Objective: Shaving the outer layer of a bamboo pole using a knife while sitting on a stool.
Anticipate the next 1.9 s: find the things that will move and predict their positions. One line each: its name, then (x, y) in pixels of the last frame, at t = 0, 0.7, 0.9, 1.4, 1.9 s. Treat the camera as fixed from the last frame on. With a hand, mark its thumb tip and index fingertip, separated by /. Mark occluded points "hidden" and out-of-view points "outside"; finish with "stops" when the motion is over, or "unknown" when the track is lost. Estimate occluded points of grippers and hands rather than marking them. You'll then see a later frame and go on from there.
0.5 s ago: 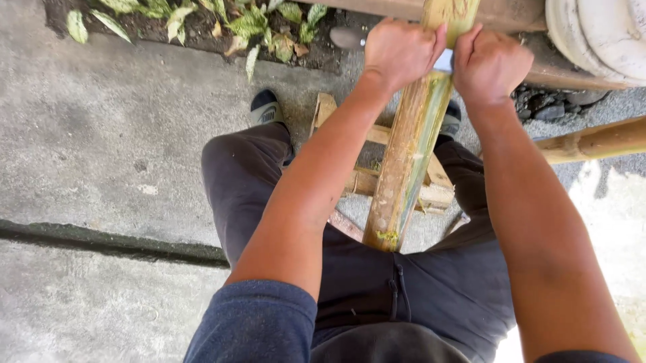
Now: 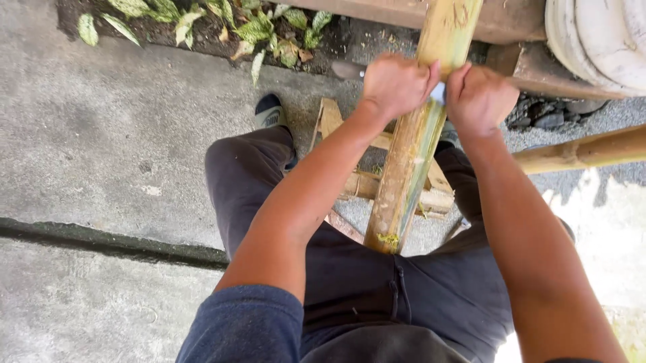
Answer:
knife with brown handle: (436, 93) (436, 90) (440, 75) (434, 94) (428, 125)
left hand: (440, 61)/(411, 87) (439, 57)/(410, 84) (441, 47)/(411, 78) (434, 66)/(409, 93) (426, 100)/(404, 124)
right hand: (469, 64)/(466, 85) (470, 58)/(468, 84) (473, 50)/(467, 74) (464, 67)/(463, 89) (455, 101)/(456, 121)

